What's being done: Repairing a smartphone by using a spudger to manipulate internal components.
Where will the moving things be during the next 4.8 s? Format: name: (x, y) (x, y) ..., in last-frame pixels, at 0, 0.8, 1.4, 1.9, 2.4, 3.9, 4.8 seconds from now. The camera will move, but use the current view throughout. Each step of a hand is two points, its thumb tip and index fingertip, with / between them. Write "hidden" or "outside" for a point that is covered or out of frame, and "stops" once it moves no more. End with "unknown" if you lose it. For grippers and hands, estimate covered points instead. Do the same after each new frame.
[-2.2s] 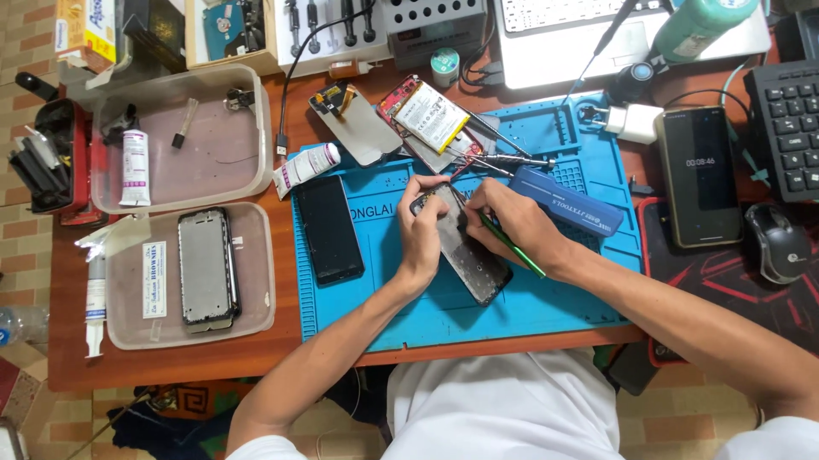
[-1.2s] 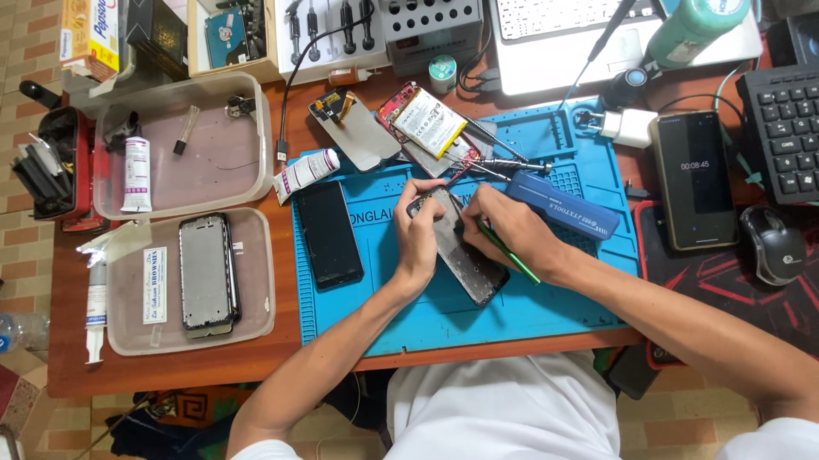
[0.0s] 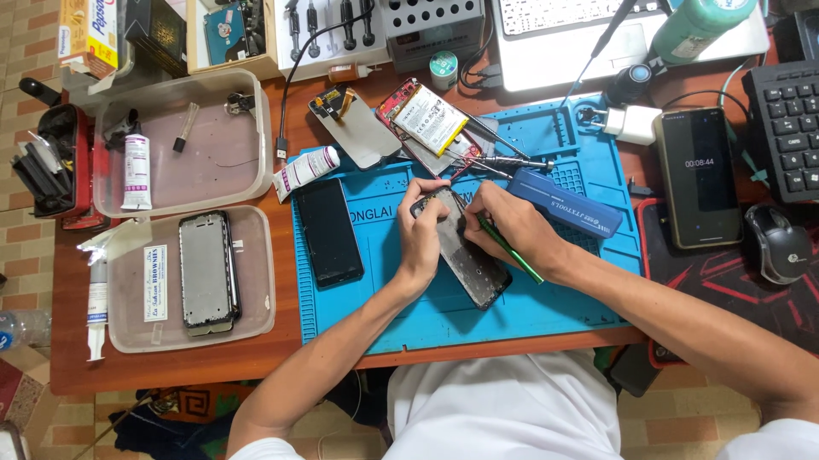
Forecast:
green-handled spudger tool: (498, 239) (499, 235) (494, 235) (494, 240) (495, 238) (523, 220) (527, 220)
left hand: (442, 208)/(449, 184) (440, 211)/(449, 187) (440, 210)/(449, 184) (442, 211)/(450, 186) (445, 210)/(453, 185) (461, 202)/(486, 184) (435, 191)/(472, 180)
right hand: (462, 216)/(471, 215) (461, 210)/(467, 206) (460, 216)/(466, 209) (462, 215)/(467, 213) (466, 218)/(471, 217) (488, 194)/(490, 193) (498, 189)/(500, 195)

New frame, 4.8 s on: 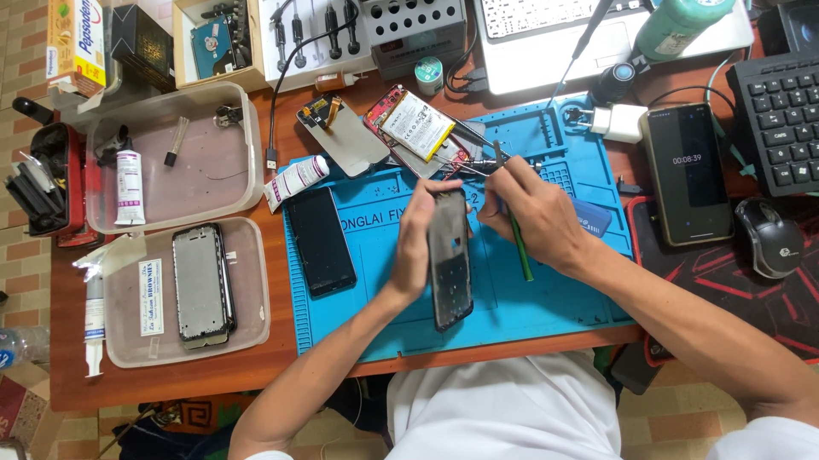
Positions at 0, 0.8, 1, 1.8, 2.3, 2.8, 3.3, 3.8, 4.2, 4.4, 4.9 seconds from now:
gray smartphone frame: (449, 259) (435, 243) (436, 244) (445, 246) stops
green-handled spudger tool: (514, 224) (522, 231) (514, 235) (500, 239) (493, 244) (499, 247) (491, 242) (491, 244) (485, 243) (482, 240) (487, 246)
left hand: (420, 199)/(457, 186) (391, 179)/(444, 167) (392, 180)/(443, 165) (396, 189)/(432, 173) (388, 187)/(426, 177) (386, 186)/(424, 178) (386, 188)/(421, 182) (388, 185)/(424, 183) (429, 214)/(424, 185) stops
right hand: (485, 194)/(487, 199) (493, 202)/(487, 182) (480, 211)/(479, 198) (466, 221)/(468, 208) (458, 227)/(460, 217) (468, 229)/(464, 227) (455, 220)/(454, 211) (454, 220)/(454, 213) (448, 222)/(455, 218) (446, 219)/(452, 216) (449, 227)/(457, 224)

